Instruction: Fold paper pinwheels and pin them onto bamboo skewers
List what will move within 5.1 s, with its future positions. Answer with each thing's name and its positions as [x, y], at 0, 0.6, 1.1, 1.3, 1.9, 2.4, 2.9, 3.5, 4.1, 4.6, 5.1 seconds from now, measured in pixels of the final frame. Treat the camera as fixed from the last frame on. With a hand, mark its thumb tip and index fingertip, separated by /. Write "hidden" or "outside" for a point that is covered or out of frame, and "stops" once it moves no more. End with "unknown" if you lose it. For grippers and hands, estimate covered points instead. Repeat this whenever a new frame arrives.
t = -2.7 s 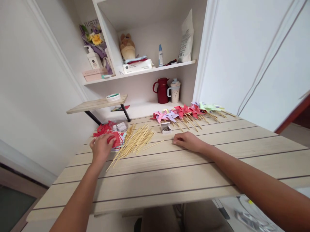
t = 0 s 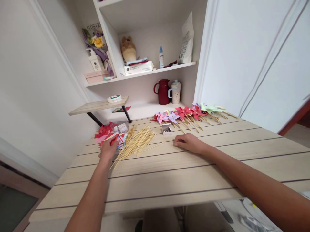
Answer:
red paper square with diagonal slits: [111, 139] [111, 139] [107, 135] [106, 132] [154, 130] [168, 135] [173, 132] [170, 131] [171, 140] [170, 135] [170, 135]
left hand: [118, 139]/[118, 136] [114, 141]/[117, 136] [103, 136]/[104, 136] [100, 132]/[101, 131] [146, 125]/[147, 127] [167, 136]/[172, 136] [168, 138]/[168, 128] [160, 133]/[152, 125] [170, 137]/[169, 135] [169, 135]/[168, 133] [169, 135]/[170, 134]
right hand: [176, 145]/[178, 147] [175, 145]/[178, 147] [175, 143]/[174, 144] [176, 138]/[171, 132] [164, 157]/[159, 151] [173, 131]/[172, 135] [177, 130]/[176, 128] [178, 129]/[175, 124] [175, 135]/[173, 120] [177, 132]/[178, 119] [177, 133]/[179, 120]

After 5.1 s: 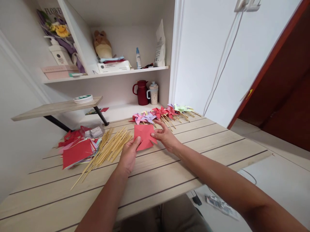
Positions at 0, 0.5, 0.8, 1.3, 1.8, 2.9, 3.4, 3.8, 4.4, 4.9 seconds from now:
red paper square with diagonal slits: [145, 137] [144, 142] [135, 135] [135, 134] [138, 134] [142, 136] [142, 136] [142, 135] [139, 135] [143, 138]
left hand: [142, 137]/[145, 136] [146, 139]/[146, 136] [132, 133]/[134, 130] [131, 135]/[135, 128] [134, 135]/[138, 127] [144, 137]/[147, 133] [145, 138]/[147, 135] [146, 139]/[146, 135] [145, 139]/[143, 135] [140, 142]/[142, 148]
right hand: [151, 134]/[154, 121] [149, 136]/[150, 122] [151, 136]/[149, 124] [147, 145]/[141, 142] [145, 140]/[145, 141] [148, 135]/[149, 137] [148, 136]/[150, 139] [148, 136]/[150, 140] [149, 135]/[149, 134] [147, 138]/[151, 116]

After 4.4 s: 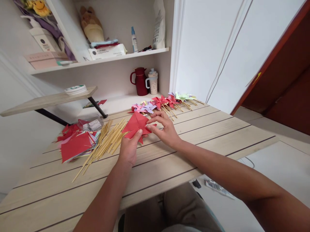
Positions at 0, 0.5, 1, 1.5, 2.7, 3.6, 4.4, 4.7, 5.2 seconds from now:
red paper square with diagonal slits: [138, 126] [142, 129] [145, 133] [150, 121] [136, 128] [135, 126] [138, 124] stops
left hand: [144, 129]/[142, 126] [139, 133]/[141, 139] [140, 137]/[146, 132] [134, 125]/[137, 124] [135, 128]/[133, 131] [135, 128]/[133, 131] [140, 128]/[138, 131] stops
right hand: [148, 125]/[148, 125] [147, 129]/[150, 105] [146, 132]/[143, 128] [150, 122]/[150, 122] [147, 127]/[148, 112] [142, 137]/[142, 138] [145, 129]/[146, 130] stops

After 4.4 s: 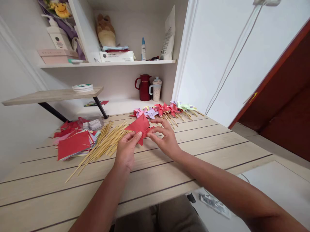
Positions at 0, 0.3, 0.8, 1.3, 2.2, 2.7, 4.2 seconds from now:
red paper square with diagonal slits: [141, 128] [142, 128] [142, 127] [147, 129] [148, 133] [153, 125] [145, 129]
left hand: [143, 132]/[140, 134] [145, 133]/[142, 134] [145, 133]/[142, 134] [145, 134]/[143, 135] [144, 135]/[144, 137] [130, 128]/[131, 125] [145, 131]/[141, 128]
right hand: [148, 133]/[149, 135] [149, 132]/[150, 135] [148, 133]/[150, 136] [152, 129]/[150, 120] [147, 135]/[150, 136] [154, 125]/[154, 126] [149, 130]/[147, 132]

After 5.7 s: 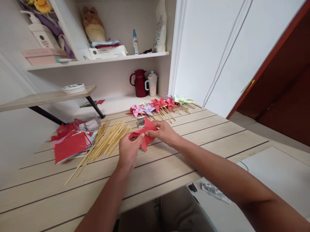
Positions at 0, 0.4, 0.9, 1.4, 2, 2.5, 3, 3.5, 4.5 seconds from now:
red paper square with diagonal slits: [145, 133] [148, 126] [146, 130] [145, 131] [143, 134] [133, 129] [134, 129] [135, 128] [139, 129]
left hand: [147, 133]/[143, 133] [135, 125]/[137, 127] [148, 133]/[148, 131] [145, 132]/[143, 133] [142, 132]/[139, 134] [131, 129]/[128, 132] [132, 129]/[130, 130] [135, 129]/[132, 132] [140, 129]/[138, 131]
right hand: [144, 134]/[146, 134] [148, 125]/[149, 125] [145, 129]/[147, 129] [144, 131]/[145, 131] [145, 127]/[145, 126] [139, 142]/[134, 137] [141, 137]/[138, 132] [140, 136]/[141, 137] [144, 130]/[145, 132]

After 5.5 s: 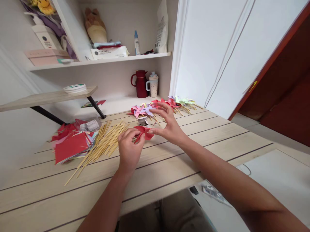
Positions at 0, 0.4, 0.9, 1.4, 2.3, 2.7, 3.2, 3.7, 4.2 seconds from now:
red paper square with diagonal slits: [144, 133] [146, 134] [149, 126] [147, 126] [146, 129] [144, 131] [131, 128] [135, 131] [139, 129]
left hand: [144, 135]/[144, 136] [145, 135]/[145, 136] [132, 125]/[130, 121] [148, 131]/[146, 128] [148, 131]/[145, 129] [144, 130]/[142, 130] [129, 128]/[126, 128] [136, 129]/[135, 131] [140, 129]/[139, 130]
right hand: [147, 132]/[149, 111] [148, 133]/[149, 134] [150, 127]/[152, 129] [148, 128]/[151, 129] [147, 130]/[150, 132] [146, 130]/[149, 131] [148, 132]/[141, 125] [143, 136]/[141, 137] [144, 131]/[144, 132]

